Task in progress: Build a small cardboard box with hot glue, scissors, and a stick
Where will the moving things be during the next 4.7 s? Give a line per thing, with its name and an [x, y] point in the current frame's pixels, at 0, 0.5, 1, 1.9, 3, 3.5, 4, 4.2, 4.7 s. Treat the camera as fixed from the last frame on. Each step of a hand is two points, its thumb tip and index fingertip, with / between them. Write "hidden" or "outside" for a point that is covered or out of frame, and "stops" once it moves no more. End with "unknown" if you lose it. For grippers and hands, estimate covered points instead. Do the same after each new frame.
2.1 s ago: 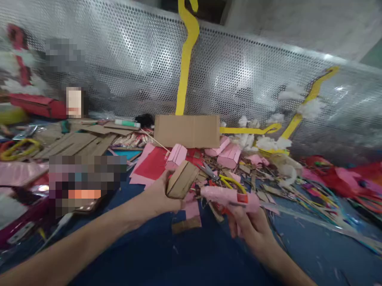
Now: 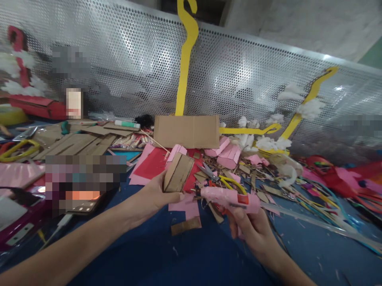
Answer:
small cardboard box: [178, 173] [179, 172] [174, 163] [174, 166] [177, 168] [175, 166] [172, 162] [172, 163] [175, 165]
left hand: [190, 197]/[188, 174] [191, 190]/[184, 175] [184, 175]/[181, 177] [188, 185]/[182, 172] [184, 195]/[182, 172] [184, 191]/[180, 182] [185, 179]/[179, 181] [186, 181]/[179, 178] [184, 191]/[181, 177]

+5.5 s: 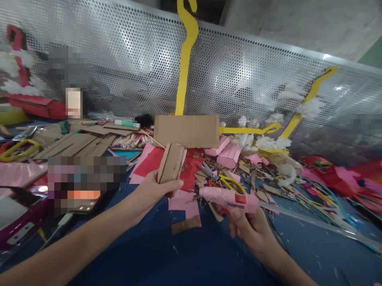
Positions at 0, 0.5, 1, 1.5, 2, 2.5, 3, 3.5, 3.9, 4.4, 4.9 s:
left hand: [186, 180]/[177, 180] [187, 183]/[180, 174] [187, 187]/[181, 173] [186, 190]/[181, 172] [185, 176]/[181, 174] [183, 173]/[180, 173] [182, 169]/[179, 173] [182, 169]/[177, 175] [181, 174]/[179, 175] [180, 169]/[178, 175] [180, 170]/[179, 174]
right hand: [229, 206]/[225, 222] [230, 206]/[229, 228] [232, 207]/[232, 232] [231, 207]/[233, 234] [230, 207]/[229, 229] [229, 207]/[226, 225] [229, 208]/[228, 227] [227, 208]/[228, 227] [227, 211]/[229, 231] [226, 211]/[231, 233] [225, 211]/[231, 233]

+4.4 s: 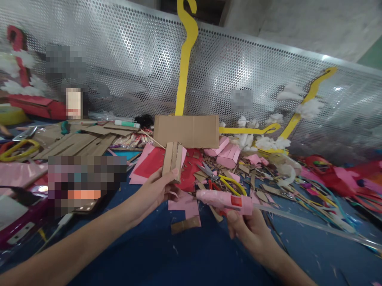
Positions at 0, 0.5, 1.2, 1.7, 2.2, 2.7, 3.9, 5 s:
small cardboard box: [173, 161] [173, 161] [171, 161] [172, 161] [178, 167] [182, 173] [167, 160] [163, 155]
pink hot glue gun: [226, 202] [226, 202] [225, 202] [226, 199] [227, 196] [231, 194] [250, 179] [302, 214]
left hand: [180, 169]/[178, 175] [180, 171]/[179, 174] [176, 165]/[175, 173] [182, 170]/[180, 172] [187, 183]/[179, 169] [180, 178]/[182, 173] [164, 161]/[170, 161] [157, 154]/[164, 155]
right hand: [225, 211]/[230, 232] [224, 211]/[231, 233] [224, 211]/[232, 233] [225, 208]/[224, 224] [226, 204]/[227, 221] [228, 199]/[233, 224] [248, 179]/[242, 205] [317, 244]/[327, 238]

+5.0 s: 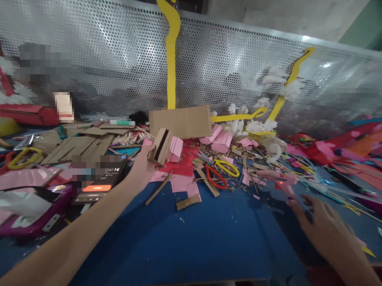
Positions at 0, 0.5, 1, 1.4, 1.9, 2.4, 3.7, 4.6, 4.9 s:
small cardboard box: [161, 147] [163, 148] [164, 148] [180, 161] [188, 169] [188, 168] [193, 169] [188, 159] [186, 160]
thin cardboard strip: [158, 191] [158, 191] [177, 179] [195, 169] [192, 176] [193, 172] [195, 168] [188, 159] [186, 159]
left hand: [156, 146]/[162, 146] [158, 147]/[163, 148] [158, 145]/[167, 148] [179, 159]/[182, 150] [186, 168]/[190, 161] [195, 185]/[194, 162] [190, 179]/[192, 165] [177, 162]/[181, 151] [174, 161]/[179, 153]
right hand: [295, 203]/[303, 198] [168, 211]/[165, 208] [146, 204]/[147, 208] [203, 156]/[205, 160] [201, 159]/[201, 166] [199, 160]/[201, 167] [209, 156]/[211, 160] [210, 156]/[213, 162] [210, 157]/[210, 163]

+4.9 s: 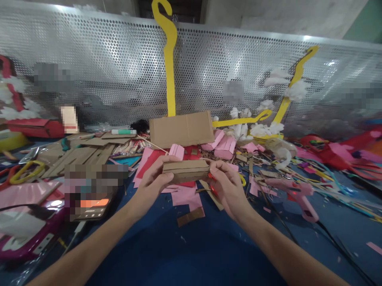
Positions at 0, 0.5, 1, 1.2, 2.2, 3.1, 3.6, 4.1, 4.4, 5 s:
small cardboard box: [186, 171] [185, 170] [184, 171] [184, 170] [179, 177] [181, 190] [180, 191] [180, 192] [184, 195] [185, 193]
thin cardboard strip: [186, 170] [186, 170] [184, 171] [183, 169] [182, 175] [185, 191] [184, 196] [184, 197] [188, 197] [190, 195]
left hand: [173, 173]/[178, 163] [177, 173]/[179, 162] [177, 173]/[178, 163] [175, 171]/[176, 162] [177, 170]/[174, 159] [189, 183]/[187, 172] [192, 189]/[189, 177] [193, 190]/[191, 178] [191, 197]/[191, 175] [191, 193]/[189, 173]
right hand: [211, 167]/[212, 174] [210, 167]/[210, 171] [209, 167]/[210, 171] [218, 163]/[211, 165] [191, 189]/[190, 175] [202, 174]/[199, 170] [198, 177]/[199, 180] [198, 176]/[200, 182] [201, 173]/[203, 179] [203, 171]/[205, 178]

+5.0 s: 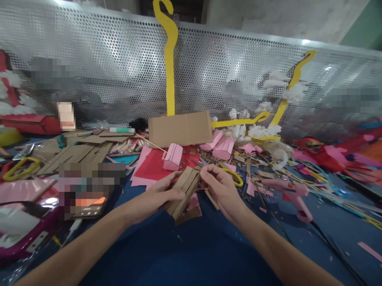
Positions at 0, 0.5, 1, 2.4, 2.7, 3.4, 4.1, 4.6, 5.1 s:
small cardboard box: [182, 192] [180, 183] [176, 177] [173, 169] [175, 170] [173, 169] [172, 169] [171, 166] [171, 162]
pink hot glue gun: [289, 191] [289, 191] [289, 191] hidden [279, 169] [277, 172] [228, 172] [217, 178] [226, 177]
thin cardboard strip: [187, 195] [186, 186] [188, 183] [184, 193] stops
left hand: [188, 192]/[187, 173] [184, 180]/[186, 168] [182, 175]/[183, 167] [175, 166]/[175, 160] [176, 167]/[177, 162] [174, 166]/[176, 161] [174, 165]/[175, 160] [173, 164]/[175, 158] [170, 162]/[170, 153]
right hand: [200, 171]/[203, 177] [204, 167]/[205, 169] [208, 164]/[207, 169] unknown

